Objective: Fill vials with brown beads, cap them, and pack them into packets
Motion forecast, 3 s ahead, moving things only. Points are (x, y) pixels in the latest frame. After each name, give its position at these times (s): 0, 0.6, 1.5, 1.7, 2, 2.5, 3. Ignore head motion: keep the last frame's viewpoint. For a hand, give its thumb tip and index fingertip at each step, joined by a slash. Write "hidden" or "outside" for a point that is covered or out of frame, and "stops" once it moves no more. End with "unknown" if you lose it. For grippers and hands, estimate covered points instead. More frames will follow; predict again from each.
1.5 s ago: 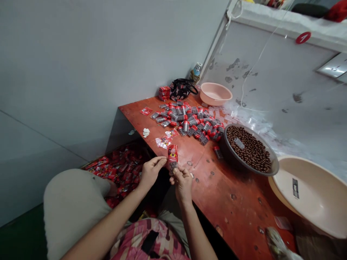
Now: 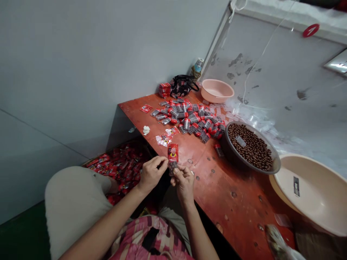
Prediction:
left hand: (167, 162)/(168, 163) (168, 166)/(170, 169) (169, 157)/(170, 156) (169, 157)/(168, 156) (169, 155)/(168, 156) (170, 159)/(169, 164) (172, 162)/(172, 166)
right hand: (176, 169)/(176, 168) (177, 166)/(177, 166) (175, 167)/(172, 163) (174, 166)/(172, 161) (175, 167)/(173, 160) (175, 165)/(177, 162) (174, 167)/(177, 165)

